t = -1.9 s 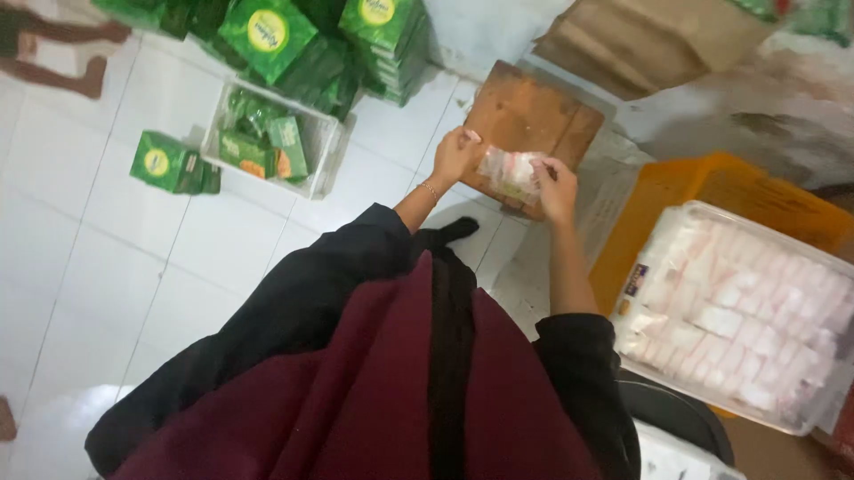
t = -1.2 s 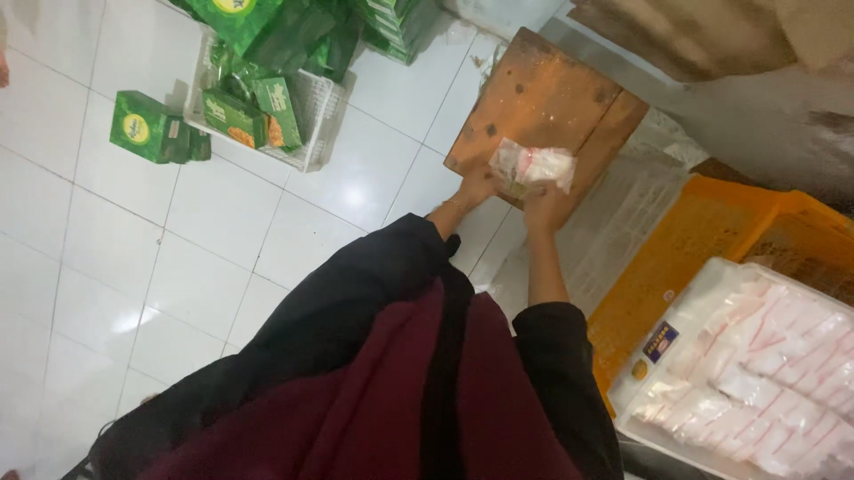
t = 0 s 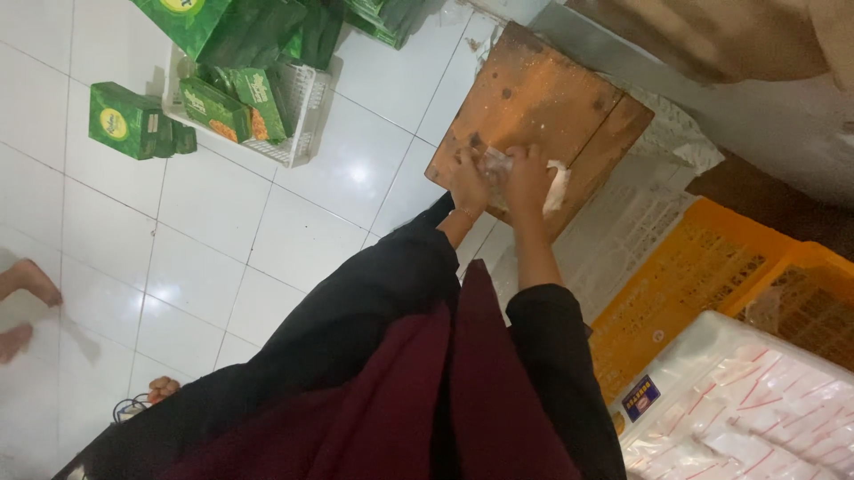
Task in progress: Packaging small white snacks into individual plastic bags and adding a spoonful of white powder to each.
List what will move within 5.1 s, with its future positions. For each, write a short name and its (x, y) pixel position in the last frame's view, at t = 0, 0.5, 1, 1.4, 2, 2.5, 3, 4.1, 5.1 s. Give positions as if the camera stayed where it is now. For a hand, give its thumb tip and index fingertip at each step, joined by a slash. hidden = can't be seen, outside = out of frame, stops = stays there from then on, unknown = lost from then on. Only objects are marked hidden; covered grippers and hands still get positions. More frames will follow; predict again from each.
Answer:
pack of small zip bags: (534, 177) (542, 187) (549, 184) stops
small clear zip bag: hidden (482, 158) (532, 159) (672, 266) outside outside outside outside outside
left hand: (482, 168)/(470, 150) (490, 159)/(487, 159) (522, 153)/(524, 145) (671, 257)/(677, 246) outside outside outside outside outside
right hand: (500, 171)/(510, 154) (498, 158)/(504, 162) (545, 157)/(551, 145) (692, 299)/(686, 294) outside outside outside outside outside

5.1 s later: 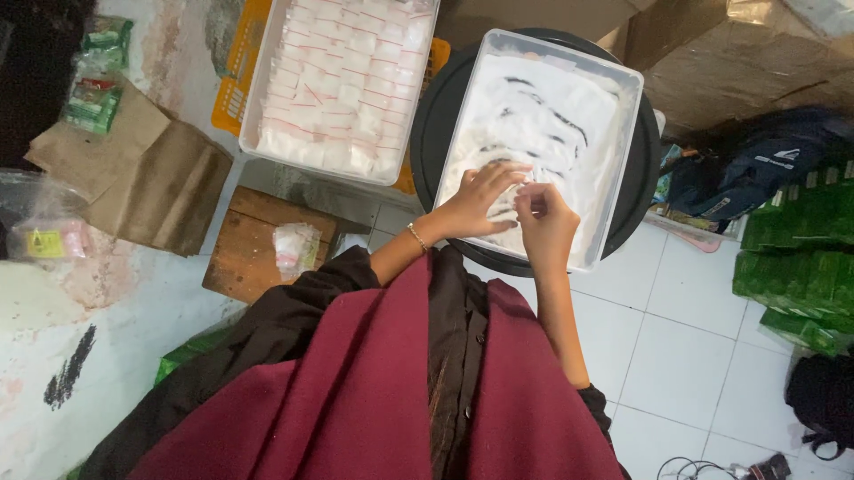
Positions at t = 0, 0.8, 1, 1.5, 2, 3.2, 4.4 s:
small clear zip bag: (523, 183) (521, 195) (523, 195) (496, 180) (485, 177) (473, 163) (492, 180)
metal spoon: hidden hidden hidden (544, 218) (566, 204) (527, 205) (559, 168)
left hand: (510, 224)/(527, 180) (522, 212)/(524, 183) (515, 207)/(520, 183) (500, 191)/(506, 168) (493, 184)/(494, 166) (484, 172)/(481, 150) (497, 190)/(499, 174)
right hand: (523, 199)/(525, 196) (533, 200)/(539, 193) (539, 197)/(545, 186) (534, 254)/(547, 236) (584, 218)/(580, 208) (572, 183)/(544, 194) (638, 143)/(605, 158)

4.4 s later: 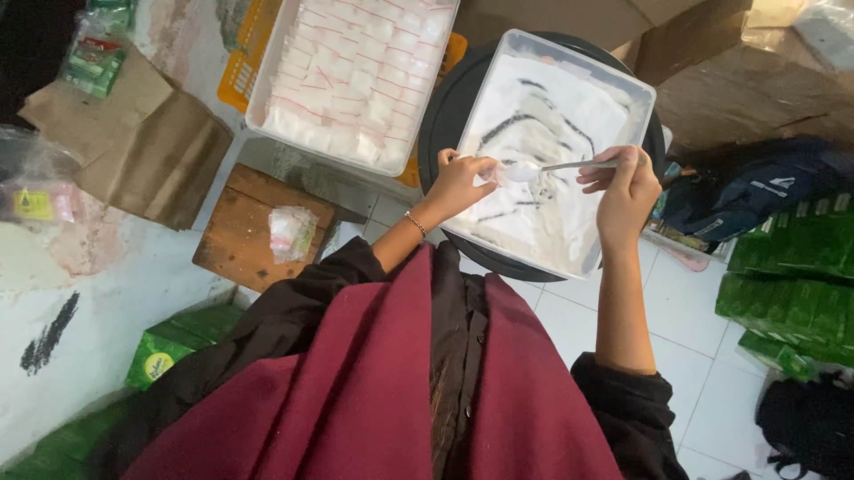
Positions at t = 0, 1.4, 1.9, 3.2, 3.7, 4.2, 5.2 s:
small clear zip bag: (490, 175) (491, 164) (493, 166) (483, 153) (492, 164) (501, 172) (493, 163)
metal spoon: (558, 167) (477, 164) (488, 163) (547, 206) (565, 191) (550, 171) (534, 220)
left hand: (494, 185)/(498, 169) (505, 178)/(492, 149) (503, 175)/(495, 156) (497, 160)/(489, 146) (503, 174)/(499, 151) (511, 188)/(506, 160) (505, 173)/(496, 150)
right hand: (638, 147)/(605, 160) (516, 150)/(512, 157) (530, 151)/(527, 155) (612, 198)/(588, 202) (644, 188)/(618, 191) (622, 135)/(595, 153) (552, 237)/(549, 229)

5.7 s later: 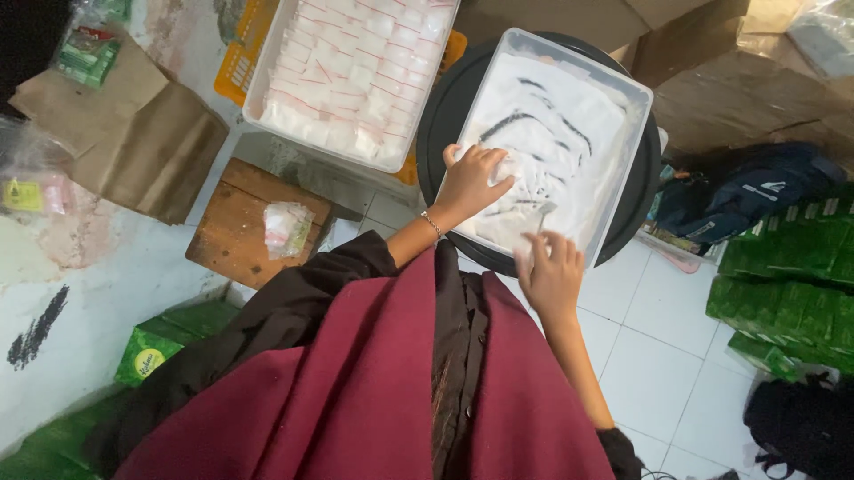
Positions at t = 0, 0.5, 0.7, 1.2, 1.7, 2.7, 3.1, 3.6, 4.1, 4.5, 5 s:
small clear zip bag: (503, 169) (512, 176) (517, 173) (520, 168) (524, 163) (522, 164) (525, 165) (528, 169) (523, 168) (498, 157) (415, 146)
left hand: (515, 179)/(507, 155) (518, 182)/(508, 164) (516, 181)/(509, 164) (506, 172)/(509, 162) (515, 164)/(514, 154) (516, 171)/(519, 159) (518, 173)/(520, 163) (518, 175)/(520, 166) (509, 167)/(512, 159) (488, 158)/(490, 139) (409, 147)/(404, 130)
right hand: (514, 250)/(526, 233) (509, 188)/(527, 177) (520, 185)/(529, 181) (530, 173)/(538, 178) (529, 169)/(539, 174) (529, 170)/(536, 175) (531, 171)/(537, 178) (528, 178)/(535, 179) (536, 176)/(541, 182) (505, 171)/(516, 168) (428, 140)/(435, 135)

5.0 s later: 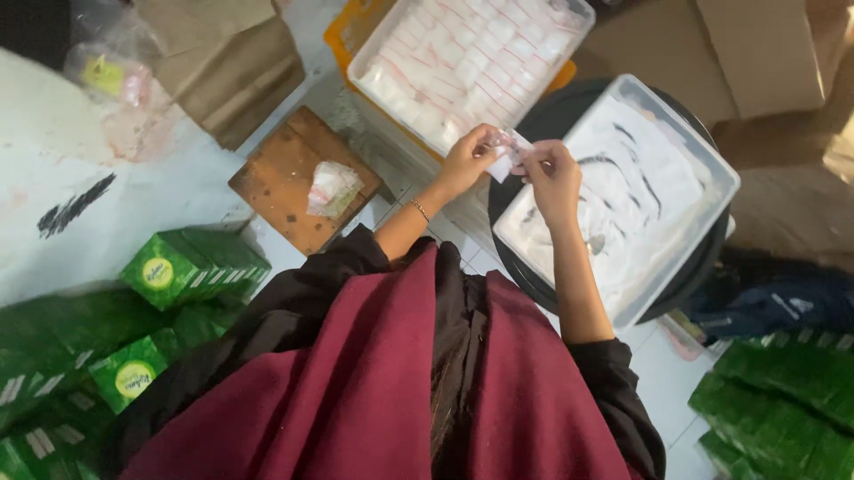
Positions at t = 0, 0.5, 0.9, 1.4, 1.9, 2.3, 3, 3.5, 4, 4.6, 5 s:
pack of small zip bags: (334, 189) (334, 189) (334, 189) (334, 189) (334, 189) (334, 189) (300, 213) (313, 223) (320, 242) (324, 243) (334, 216)
small clear zip bag: (508, 155) (451, 110) (448, 94) (454, 111) hidden hidden hidden hidden hidden hidden hidden
small clear zip bag: hidden hidden hidden hidden hidden hidden hidden hidden hidden (284, 229) (264, 213)
left hand: (499, 154)/(501, 136) (443, 103)/(442, 91) (434, 97)/(436, 81) (437, 124)/(440, 105) (285, 154)/(284, 137) (239, 238)/(239, 230) (272, 240)/(274, 242) (281, 235)/(282, 233) (285, 243)/(280, 238) (276, 237)/(270, 231) (261, 223)/(256, 217)
right hand: (525, 154)/(532, 152) (469, 109)/(475, 108) (467, 94)/(473, 92) (471, 96)/(477, 84) (390, 101)/(385, 85) (291, 170)/(285, 165) (290, 215)/(292, 210) (287, 223)/(283, 221) (281, 226)/(277, 223) (283, 221)/(284, 219) (263, 205)/(268, 202)

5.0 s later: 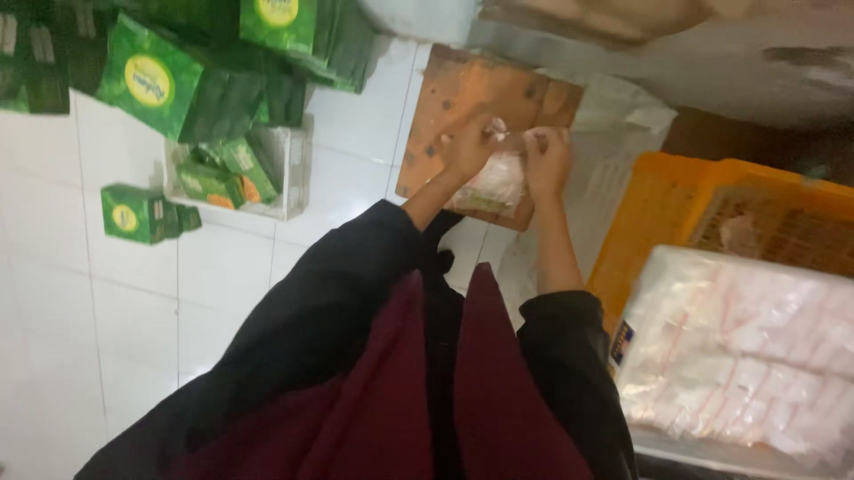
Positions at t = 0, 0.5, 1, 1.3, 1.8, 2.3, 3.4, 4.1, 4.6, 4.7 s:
small clear zip bag: (515, 137) (574, 187) (741, 404) outside outside outside outside outside outside outside
left hand: (498, 139)/(503, 130) (569, 182)/(573, 165) (724, 394)/(746, 377) outside outside outside outside outside outside outside
right hand: (527, 135)/(533, 136) (598, 197)/(615, 192) (740, 436)/(775, 437) outside outside outside outside outside outside outside

